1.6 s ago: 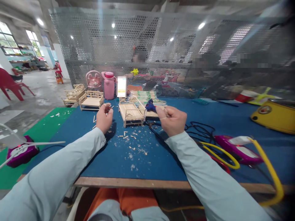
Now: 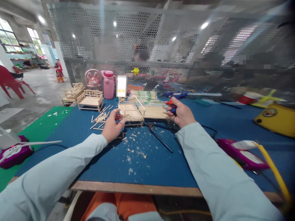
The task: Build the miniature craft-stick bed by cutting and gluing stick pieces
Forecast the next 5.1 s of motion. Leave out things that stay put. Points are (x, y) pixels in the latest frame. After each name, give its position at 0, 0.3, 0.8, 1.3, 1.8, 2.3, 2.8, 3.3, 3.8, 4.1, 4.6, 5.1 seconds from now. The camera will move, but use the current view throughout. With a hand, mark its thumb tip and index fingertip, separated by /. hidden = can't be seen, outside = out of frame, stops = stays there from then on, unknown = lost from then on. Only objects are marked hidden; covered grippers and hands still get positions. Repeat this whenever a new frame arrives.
blue hot glue gun: (175, 98) (166, 105) (153, 114) (150, 116) (147, 117) (148, 118) (169, 105) (169, 105) (157, 108) (160, 111) stops
left hand: (124, 120)/(121, 111) (125, 121)/(122, 112) (124, 121)/(122, 112) (124, 122)/(122, 112) (124, 121)/(122, 113) (126, 116)/(122, 107) (126, 116)/(126, 115) stops
right hand: (171, 96)/(168, 103) (165, 109)/(160, 115) (158, 117)/(154, 124) (152, 120)/(149, 125) (149, 121)/(147, 126) (149, 124)/(144, 120) (169, 112)/(162, 113) (168, 110)/(161, 111) (160, 113)/(159, 107) (144, 110)/(141, 104) (132, 116)/(132, 110) (131, 114)/(132, 114)

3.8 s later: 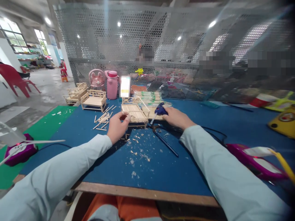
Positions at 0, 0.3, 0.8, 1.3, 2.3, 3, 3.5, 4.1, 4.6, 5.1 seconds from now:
left hand: (129, 117)/(129, 116) (129, 117)/(129, 117) (129, 117)/(129, 117) (129, 117)/(129, 118) (129, 117)/(129, 117) (113, 109)/(112, 109) (105, 104)/(107, 103) (127, 118)/(129, 112) (135, 123)/(139, 124) (112, 105)/(112, 103)
right hand: (164, 115)/(163, 109) (148, 111)/(144, 105) (135, 117)/(135, 111) (134, 115)/(135, 115) (140, 120)/(136, 119) (140, 123)/(148, 124) (137, 125)/(136, 128) (148, 114)/(147, 120) (142, 134)/(133, 130) (135, 134)/(135, 134)

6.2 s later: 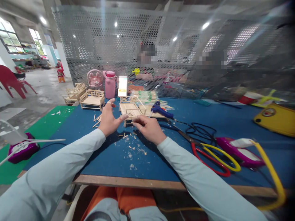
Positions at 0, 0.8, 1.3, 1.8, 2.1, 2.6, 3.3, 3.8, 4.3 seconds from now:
short wooden stick piece: (131, 122) (131, 113) (129, 116) (129, 117) (130, 118) (130, 117) (128, 111) stops
left hand: (125, 114)/(116, 101) (128, 116)/(124, 106) (126, 113)/(121, 105) (126, 114)/(122, 108) (128, 117)/(125, 110) (129, 117)/(126, 110) (125, 113)/(121, 103) stops
right hand: (134, 123)/(133, 123) (134, 114)/(132, 113) (131, 117)/(128, 116) (141, 114)/(147, 123) (131, 121)/(131, 119) (130, 120)/(132, 121) (131, 113)/(131, 115) (130, 113)/(129, 114) (144, 111)/(143, 105)

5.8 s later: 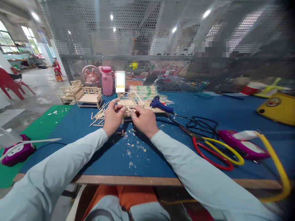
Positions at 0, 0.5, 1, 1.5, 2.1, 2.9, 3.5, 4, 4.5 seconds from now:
short wooden stick piece: (128, 109) (128, 108) (127, 108) (126, 107) (126, 108) (126, 109) (127, 109) (127, 113) (126, 118)
left hand: (125, 108)/(121, 100) (125, 107)/(121, 100) (125, 107)/(121, 100) (126, 107)/(124, 104) (124, 107)/(123, 103) (126, 107)/(122, 102) (120, 109)/(120, 104) (124, 108)/(124, 113) (126, 121)/(126, 117)
right hand: (132, 111)/(128, 108) (131, 109)/(128, 108) (129, 110)/(128, 109) (129, 108)/(128, 111) (127, 109)/(128, 112) (128, 111)/(128, 110) (128, 110)/(127, 110) (131, 115)/(128, 115) (138, 105)/(134, 117)

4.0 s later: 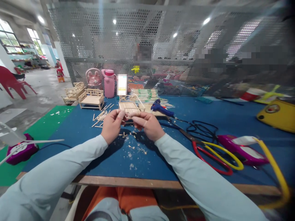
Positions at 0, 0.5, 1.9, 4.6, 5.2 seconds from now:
blue hot glue gun: (160, 108) (160, 108) (167, 100) (148, 112) (148, 113)
left hand: (126, 111)/(126, 115) (127, 124)/(127, 120) (125, 122)/(122, 120) stops
right hand: (132, 118)/(129, 117) (140, 108)/(136, 120) (164, 106)/(170, 98) (147, 117)/(148, 125) (147, 117)/(148, 124)

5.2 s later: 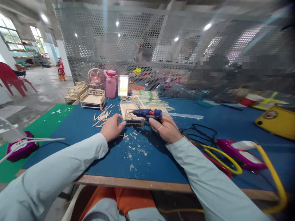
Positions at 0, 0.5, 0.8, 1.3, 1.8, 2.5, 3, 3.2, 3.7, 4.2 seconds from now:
blue hot glue gun: (149, 114) (168, 99) (158, 106) (161, 108) stops
short wooden stick piece: hidden hidden hidden (129, 117) (131, 119) (136, 114) (128, 111) (128, 111) (129, 112) (130, 113)
left hand: (124, 122)/(123, 120) (113, 111)/(116, 108) (114, 111)/(115, 107) (131, 118)/(135, 116) (130, 120)/(135, 117) (123, 118)/(122, 106) (125, 114)/(127, 110) (125, 114)/(129, 112) (130, 111)/(131, 112) (128, 111)/(129, 113)
right hand: (148, 118)/(149, 125) (164, 106)/(166, 99) (162, 109)/(161, 105) (125, 123)/(122, 123) (131, 119)/(129, 125) (135, 115)/(135, 116) (130, 113)/(130, 115) (130, 113)/(129, 114) (130, 113)/(130, 117) (135, 117)/(133, 117)

